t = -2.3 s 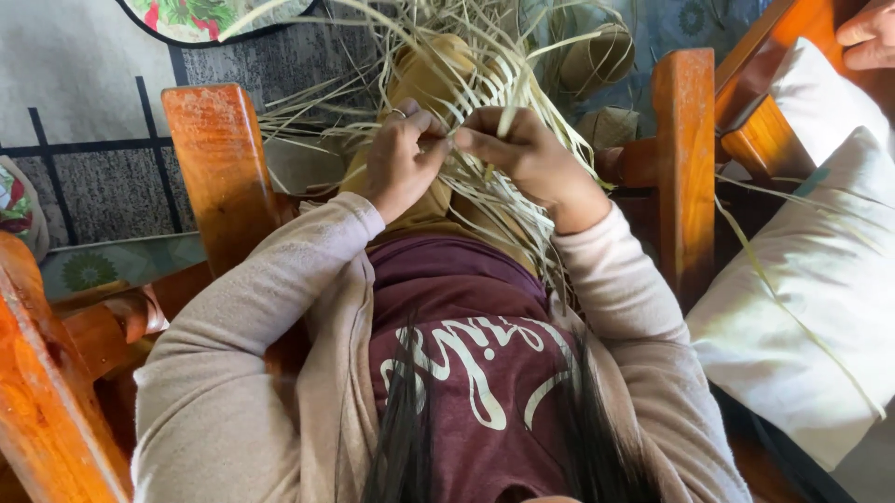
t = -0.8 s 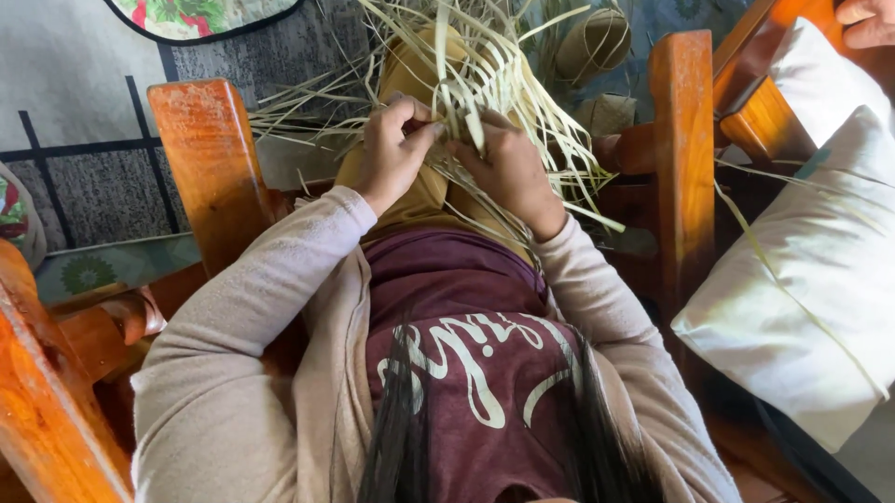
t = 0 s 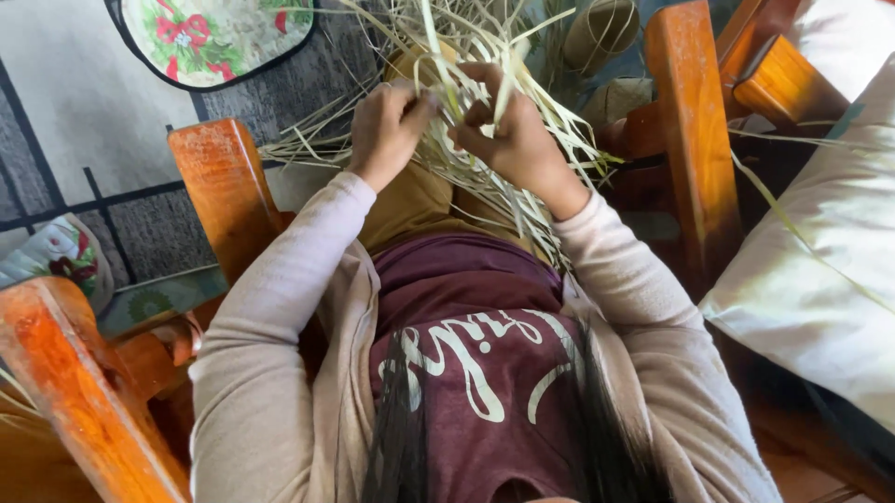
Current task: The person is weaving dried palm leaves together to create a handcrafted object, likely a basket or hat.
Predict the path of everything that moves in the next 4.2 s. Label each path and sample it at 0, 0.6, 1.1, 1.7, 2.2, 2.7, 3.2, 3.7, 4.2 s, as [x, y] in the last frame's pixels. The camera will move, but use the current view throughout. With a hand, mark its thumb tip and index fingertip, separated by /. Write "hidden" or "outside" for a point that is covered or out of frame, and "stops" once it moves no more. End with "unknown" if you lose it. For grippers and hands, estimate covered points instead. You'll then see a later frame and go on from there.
partly woven palm leaf piece: [482, 105] [460, 106] [454, 108] [452, 110] [447, 113] [443, 120] [447, 114] [445, 116] [442, 119]
left hand: [441, 93]/[427, 122] [392, 59]/[394, 94] [371, 61]/[380, 77] [374, 112]/[377, 102] [392, 95]/[390, 91] [372, 105]/[361, 91] [395, 103]/[391, 113] [401, 110]/[391, 121] [402, 116]/[392, 127]
right hand: [455, 140]/[457, 78] [577, 263]/[557, 174] [709, 179]/[782, 130] [451, 207]/[491, 90] [452, 201]/[481, 103] [450, 213]/[493, 119] [387, 209]/[407, 123] [399, 211]/[424, 125] [412, 188]/[443, 111]

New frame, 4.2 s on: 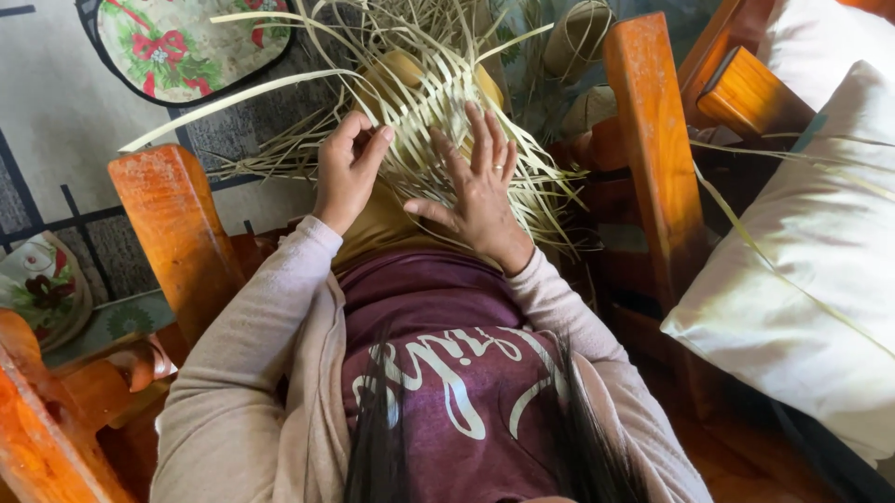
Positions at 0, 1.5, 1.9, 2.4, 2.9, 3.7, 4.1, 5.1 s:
partly woven palm leaf piece: [431, 133] [443, 132] [435, 138] [461, 138] [483, 136] [490, 140] [482, 146] [482, 143]
left hand: [390, 130]/[380, 141] [383, 132]/[375, 145] [388, 169]/[354, 176] [490, 75]/[503, 60] [491, 103]/[509, 85] [495, 126]/[507, 96] [496, 129]/[503, 113] [499, 133]/[508, 118]
right hand: [402, 205]/[431, 125] [452, 167]/[489, 105] [452, 224]/[475, 141] [449, 232]/[470, 153] [477, 187]/[501, 137] [491, 187]/[509, 135] [475, 203]/[491, 138] [479, 207]/[494, 143]

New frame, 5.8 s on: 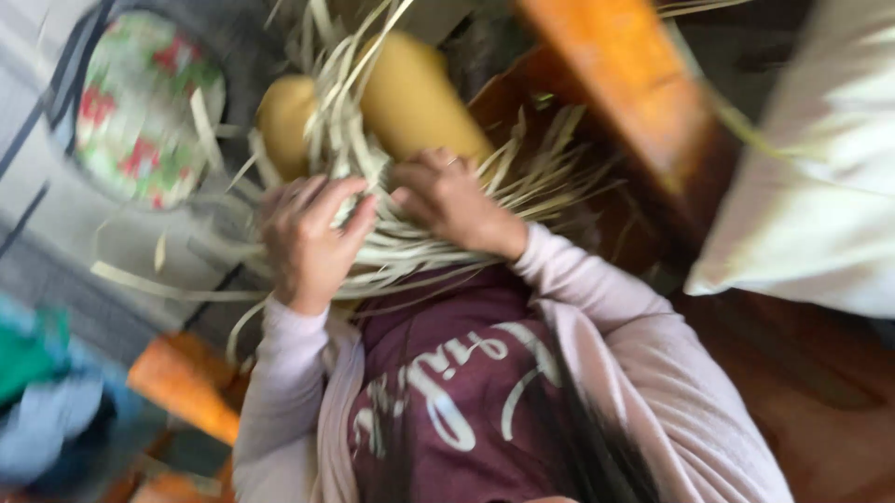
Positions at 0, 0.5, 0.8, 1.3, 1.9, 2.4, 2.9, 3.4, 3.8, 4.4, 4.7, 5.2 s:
partly woven palm leaf piece: [375, 210] [375, 196] [350, 188] stops
long yellowish palm leaf strip: [776, 154] [776, 154] outside outside [853, 59] outside stops
thin pale palm leaf strip: hidden hidden hidden hidden outside outside [407, 207] [224, 177] [321, 171] [295, 234] [303, 195] [65, 307]
left hand: [381, 198]/[369, 185] [386, 126]/[327, 110] [517, 170]/[519, 134] [483, 130]/[505, 103] [640, 114]/[663, 98] [660, 203]/[699, 200] [312, 206]/[362, 158] [335, 226]/[326, 209] [312, 283]/[322, 267] [235, 413]/[234, 401] [244, 342]/[258, 326] [106, 339]/[93, 340]
right hand: [396, 201]/[391, 173] [611, 168]/[628, 122] [749, 89]/[805, 55] [541, 210]/[563, 184] outside outside [372, 327]/[374, 318] [330, 290]/[327, 277] outside outside outside outside

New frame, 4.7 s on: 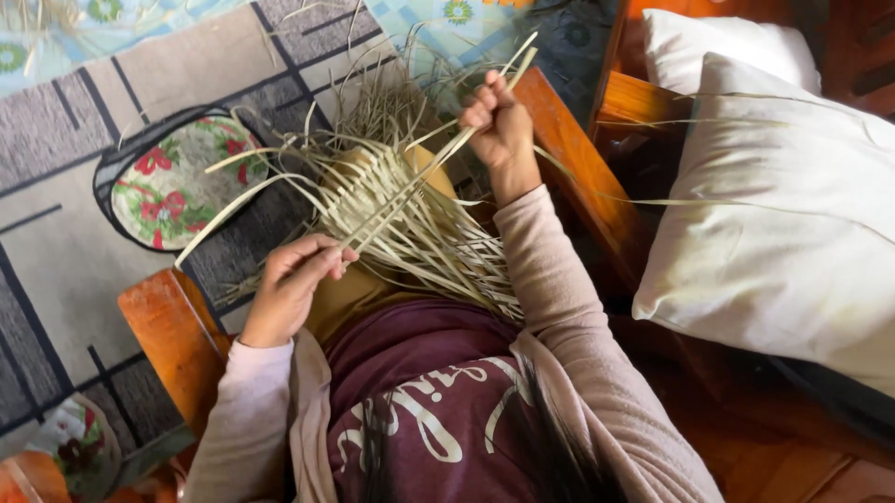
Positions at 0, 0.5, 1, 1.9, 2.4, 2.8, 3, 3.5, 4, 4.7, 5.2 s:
partly woven palm leaf piece: [392, 212] [392, 212] [392, 212] [381, 211] [383, 213] [384, 216] [380, 219] [377, 206] [373, 208] [376, 217] [382, 222]
thin pale palm leaf strip: [420, 179] [253, 155] [342, 176] [352, 183] [364, 185] [361, 190] [367, 190] [390, 181] [377, 182] hidden hidden
left hand: [330, 253]/[344, 248] [235, 200]/[236, 191] [325, 193]/[323, 172] [337, 191]/[337, 187] [353, 199]/[347, 199] [354, 198]/[345, 198] [355, 200]/[350, 196] [355, 200]/[357, 200] [355, 203]/[350, 210] [370, 205]/[364, 209] [369, 213]/[366, 207]
right hand: [502, 74]/[497, 76] [541, 7]/outside [350, 182]/[342, 175] [360, 176]/[359, 158] [372, 179]/[362, 169] [349, 175]/[347, 170] [344, 188]/[342, 183] [367, 230]/[359, 216] [373, 217]/[377, 217] [361, 196]/[375, 208] [365, 191]/[362, 187]

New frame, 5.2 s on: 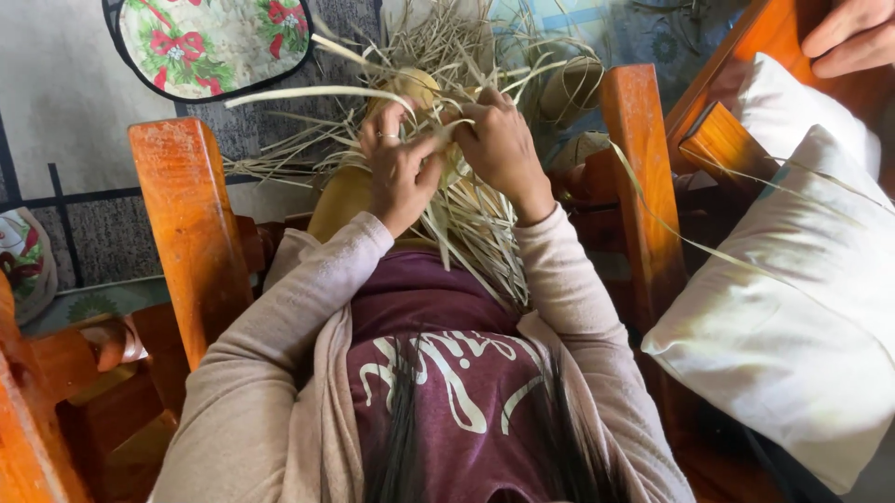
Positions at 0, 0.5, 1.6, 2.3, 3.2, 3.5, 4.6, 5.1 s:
partly woven palm leaf piece: [454, 168] [451, 169] [468, 162] [462, 154] [462, 153] [471, 152] [465, 138] [475, 144]
left hand: [445, 151]/[446, 143] [439, 136]/[433, 136] [453, 146]/[443, 148] [436, 106]/[426, 121] [446, 107]/[442, 110] [464, 128]/[446, 135] [458, 98]/[450, 110] [451, 103]/[435, 96]
right hand: [457, 127]/[454, 121] [444, 161]/[448, 151] [480, 115]/[490, 114] [457, 111]/[464, 96] [471, 121]/[471, 118] [476, 107]/[471, 110] [466, 118]/[473, 104] [515, 83]/[511, 77]

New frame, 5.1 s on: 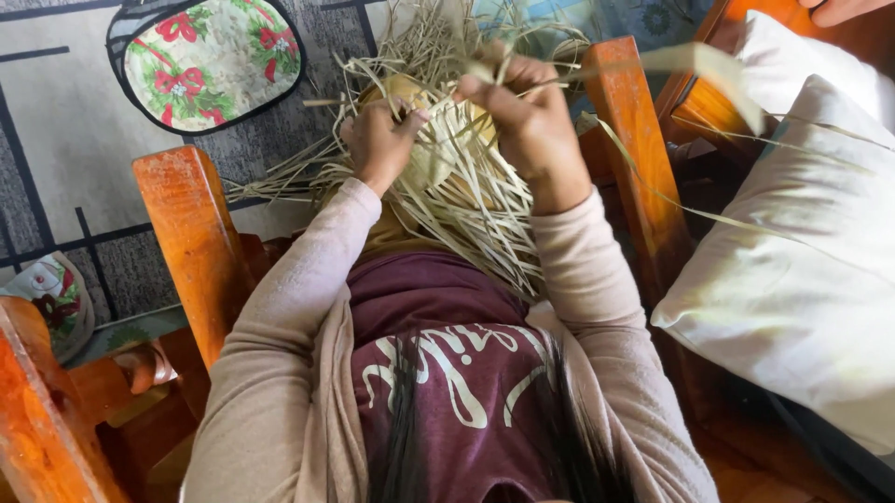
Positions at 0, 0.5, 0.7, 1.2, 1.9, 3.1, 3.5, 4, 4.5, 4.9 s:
left hand: [427, 113]/[411, 109] [435, 123]/[425, 132] [450, 116]/[428, 139] [452, 129]/[425, 150] [433, 103]/[422, 123] [454, 118]/[428, 124] [456, 134]/[432, 140] [450, 120]/[432, 135] [446, 109]/[434, 116] [445, 111]/[425, 114]
right hand: [467, 89]/[462, 84] [449, 154]/[471, 147] [456, 148]/[466, 150] [480, 87]/[487, 83] [445, 126]/[452, 115] [457, 146]/[468, 151] [459, 114]/[461, 114] [449, 102]/[452, 99] [459, 139]/[464, 129] [460, 138]/[472, 134]

